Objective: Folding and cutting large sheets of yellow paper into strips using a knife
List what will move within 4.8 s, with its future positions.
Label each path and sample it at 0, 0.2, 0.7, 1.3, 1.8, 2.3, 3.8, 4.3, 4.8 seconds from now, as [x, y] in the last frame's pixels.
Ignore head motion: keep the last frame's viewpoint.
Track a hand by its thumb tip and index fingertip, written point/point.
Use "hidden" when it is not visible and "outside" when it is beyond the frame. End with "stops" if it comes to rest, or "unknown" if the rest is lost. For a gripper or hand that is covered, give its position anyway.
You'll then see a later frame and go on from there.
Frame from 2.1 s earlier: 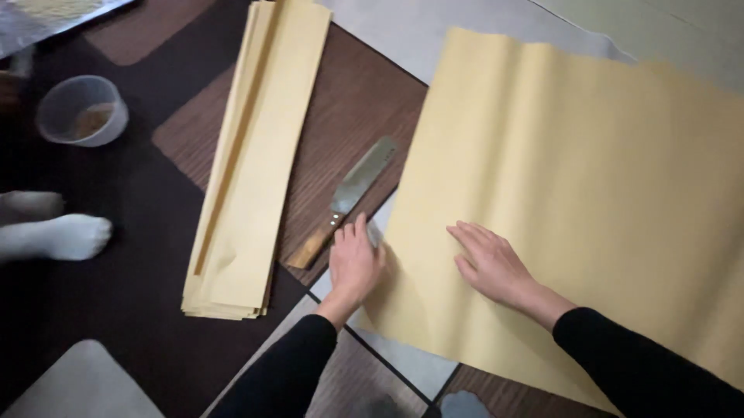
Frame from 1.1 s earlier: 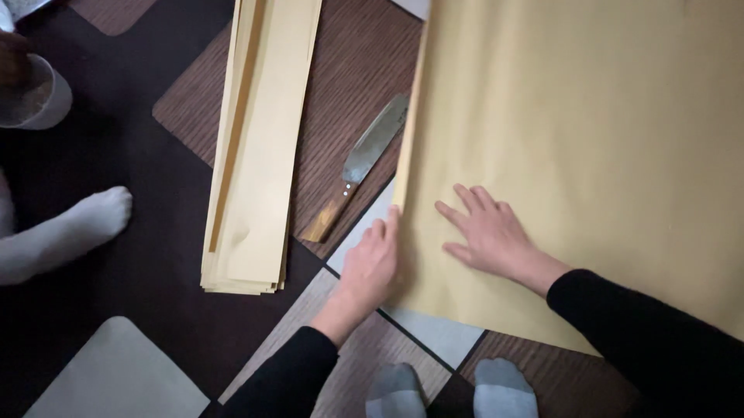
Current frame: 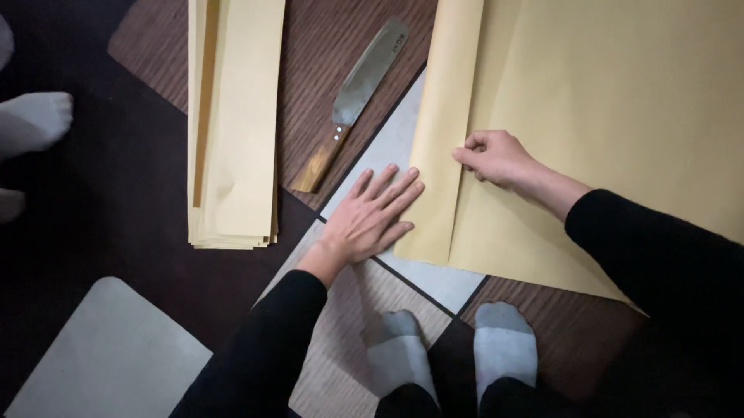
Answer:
large yellow paper sheet: [587, 128] [586, 129] [587, 142] [582, 152] [583, 156] [582, 156] [585, 124] [579, 118] [568, 125]
left hand: [412, 225]/[423, 181] [413, 225]/[426, 182] [410, 234]/[422, 190] [412, 236]/[424, 194] [411, 237]/[425, 197] [411, 236]/[425, 197] [408, 235]/[417, 192] [407, 234]/[416, 193] [407, 239]/[416, 198]
right hand: [456, 157]/[465, 161] [458, 169]/[471, 171] [465, 165]/[476, 166] [471, 168]/[483, 169] [471, 170]/[485, 170] [468, 170]/[485, 170] [461, 170]/[478, 173] [441, 181]/[454, 178] [412, 203]/[402, 181]

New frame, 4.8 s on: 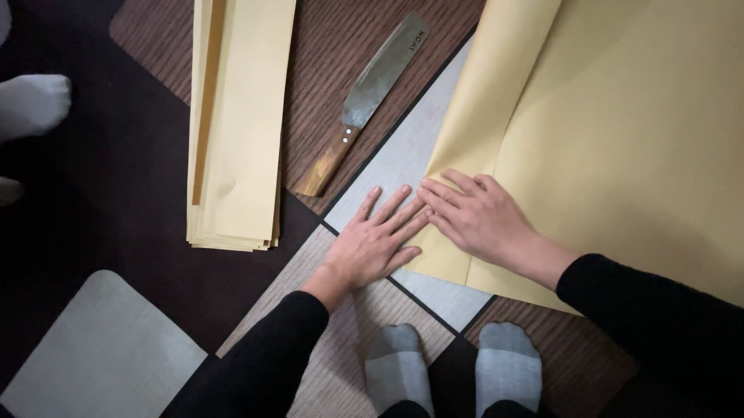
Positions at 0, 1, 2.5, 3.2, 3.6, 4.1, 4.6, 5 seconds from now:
large yellow paper sheet: [604, 145] [606, 141] [606, 140] [624, 111] [621, 100] [615, 93] [627, 88] [621, 81]
left hand: [420, 251]/[432, 209] [420, 251]/[431, 209] [388, 286]/[418, 264] [428, 210]/[437, 170] [422, 212]/[431, 167] [420, 208]/[431, 164] stops
right hand: [428, 214]/[419, 190] [440, 174]/[423, 149] [445, 175]/[425, 142] [440, 172]/[426, 146] [440, 156]/[422, 131] [448, 99]/[437, 71] [445, 135]/[431, 105] [458, 86]/[445, 55]

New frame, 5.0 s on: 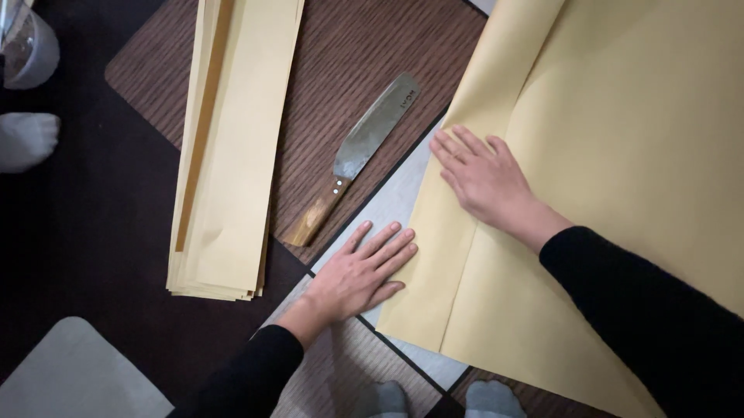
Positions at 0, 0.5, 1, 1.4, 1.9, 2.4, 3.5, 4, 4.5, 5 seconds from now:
large yellow paper sheet: [593, 180] [589, 177] [603, 161] [598, 151] [591, 136] [593, 119] [603, 90] [604, 91] [610, 80] [606, 78]
left hand: [404, 286]/[417, 242] [403, 283]/[417, 241] [440, 201]/[442, 168] [443, 177]/[449, 133] [438, 178]/[446, 133] [438, 179]/[446, 135] [438, 178]/[442, 137] [439, 180]/[443, 138] stops
right hand: [444, 172]/[432, 143] [453, 131]/[446, 105] [450, 119]/[443, 91] [455, 110]/[444, 82] [467, 68]/[460, 44] [462, 65]/[464, 38] outside outside outside outside

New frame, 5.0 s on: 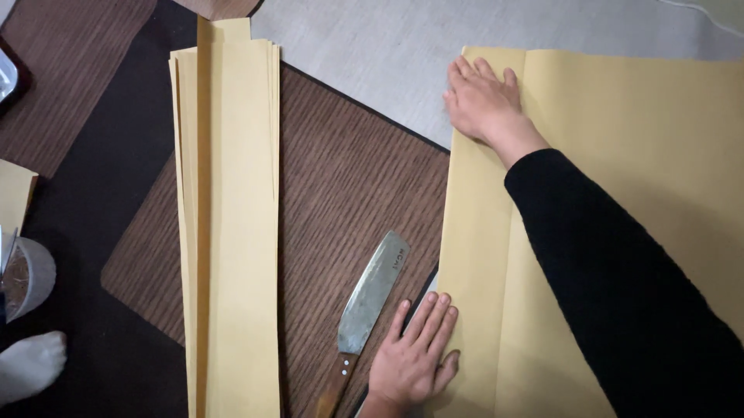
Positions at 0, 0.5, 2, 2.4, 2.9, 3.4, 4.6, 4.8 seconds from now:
large yellow paper sheet: [604, 232] [594, 226] [651, 353] [683, 402] outside outside outside outside
knife with wooden handle: [353, 333] [353, 333] [353, 333] [353, 333] [353, 333] [353, 333] [357, 358] [355, 375]
left hand: [458, 354]/[452, 306] [458, 354]/[451, 306] [456, 358]/[453, 311] [458, 357]/[452, 311] outside outside [359, 417]/[335, 374] outside/[333, 383]
right hand: [449, 90]/[453, 65] [454, 77]/[455, 50] [415, 281]/[430, 238] [416, 299]/[424, 255] [426, 310]/[431, 262] [446, 348]/[440, 293] [456, 403]/[457, 343] [457, 406]/[458, 346]

